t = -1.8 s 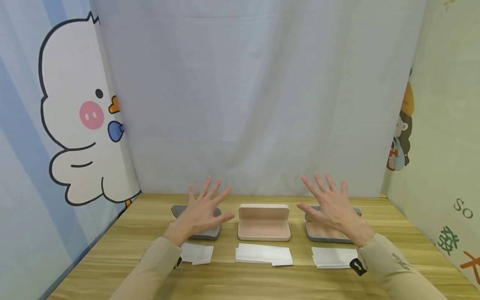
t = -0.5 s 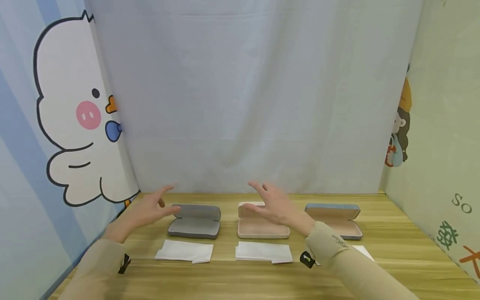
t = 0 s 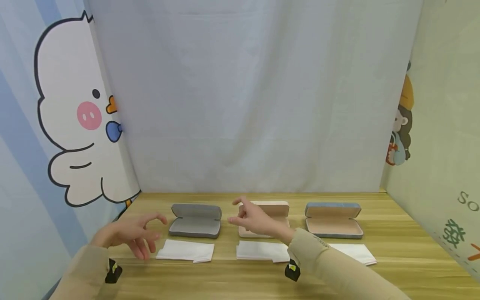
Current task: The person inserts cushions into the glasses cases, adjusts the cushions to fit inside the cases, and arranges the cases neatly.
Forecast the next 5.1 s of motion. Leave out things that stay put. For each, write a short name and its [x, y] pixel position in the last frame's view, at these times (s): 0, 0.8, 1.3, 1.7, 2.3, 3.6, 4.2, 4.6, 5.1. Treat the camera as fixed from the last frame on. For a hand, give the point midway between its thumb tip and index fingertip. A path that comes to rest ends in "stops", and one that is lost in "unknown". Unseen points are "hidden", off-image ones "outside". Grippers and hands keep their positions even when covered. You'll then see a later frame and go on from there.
folded white cloth cushion: [186, 251] [186, 251] [187, 251] [188, 251] [188, 250] [192, 223] [194, 224] stops
left hand: [166, 224] [164, 239] [167, 241] [168, 244] [167, 242] [173, 216] [175, 219] [175, 222] [176, 223]
right hand: [228, 207] [216, 241] [212, 246] [209, 249] [208, 250] [210, 224] [213, 226] [215, 226] [216, 226]

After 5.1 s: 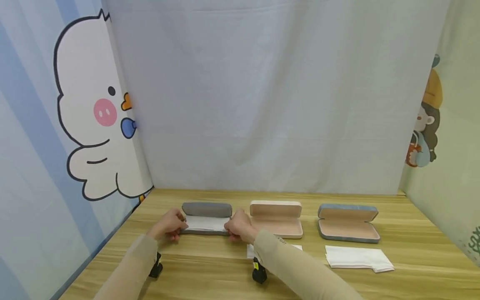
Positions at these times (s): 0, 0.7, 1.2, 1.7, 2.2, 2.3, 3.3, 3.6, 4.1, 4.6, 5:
right hand: [227, 224] [226, 216] [223, 218] [223, 218] [221, 218] [220, 218] [219, 221] stops

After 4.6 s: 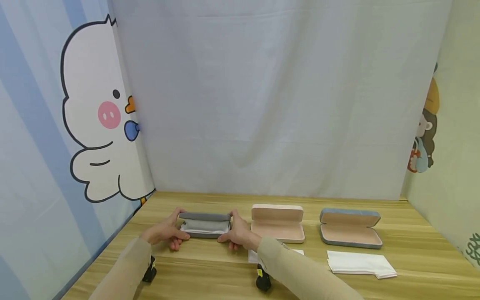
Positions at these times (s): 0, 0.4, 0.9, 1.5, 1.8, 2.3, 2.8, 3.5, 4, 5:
folded white cloth cushion: [253, 257] [253, 257] [253, 257] [253, 257] [253, 257] [253, 257] [253, 257] [253, 257] [253, 257] [281, 257]
left hand: [190, 220] [189, 220] [189, 221] [191, 216] [195, 215] [208, 215] [219, 221] [238, 231] [247, 240] [253, 250]
right hand: [220, 224] [219, 224] [220, 225] [218, 217] [219, 215] [228, 219] [242, 220] [277, 227] [293, 237] [295, 251]

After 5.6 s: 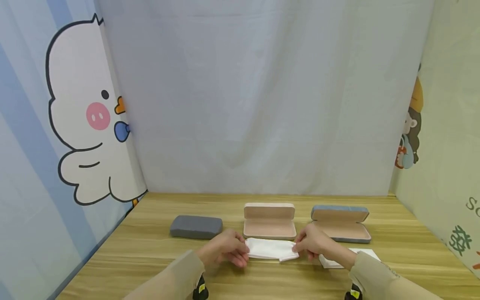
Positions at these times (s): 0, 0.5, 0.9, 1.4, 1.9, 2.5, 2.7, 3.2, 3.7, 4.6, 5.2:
folded white cloth cushion: [271, 249] [270, 230] stops
left hand: [245, 243] [247, 227] [247, 223] [246, 225] [243, 226] [245, 219] stops
right hand: [287, 242] [284, 225] [282, 222] [283, 223] [285, 223] [282, 217] [282, 221] [283, 220] [279, 220] stops

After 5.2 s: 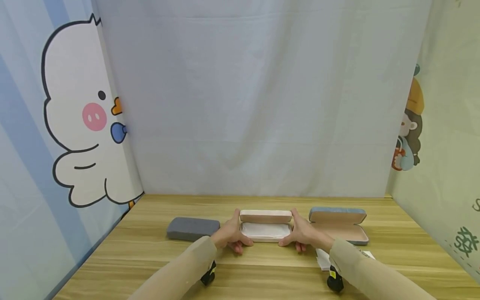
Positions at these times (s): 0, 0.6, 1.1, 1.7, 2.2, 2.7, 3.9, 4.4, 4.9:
left hand: [243, 221] [244, 222] [245, 223] [244, 224] [244, 224] [244, 225] [245, 226] [252, 219] [280, 228]
right hand: [277, 223] [278, 222] [277, 225] [277, 225] [278, 226] [278, 225] [278, 225] [283, 222] [312, 215]

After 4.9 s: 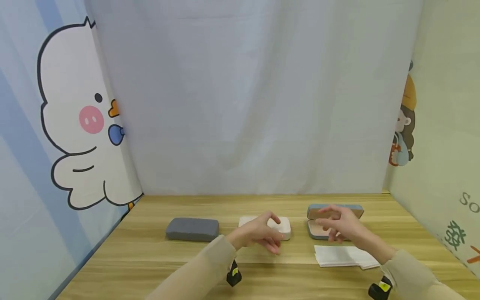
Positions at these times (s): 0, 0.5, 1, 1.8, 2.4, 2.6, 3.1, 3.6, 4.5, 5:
folded white cloth cushion: [346, 256] [346, 256] [347, 256] [345, 249] [337, 227] stops
left hand: [278, 225] [306, 245] [314, 254] [314, 246] [312, 223] [310, 224] [307, 226] [305, 226] [304, 219] [309, 222]
right hand: [309, 212] [342, 228] [361, 250] [358, 242] [346, 221] [346, 221] [348, 224] [348, 222] [351, 215] [348, 217]

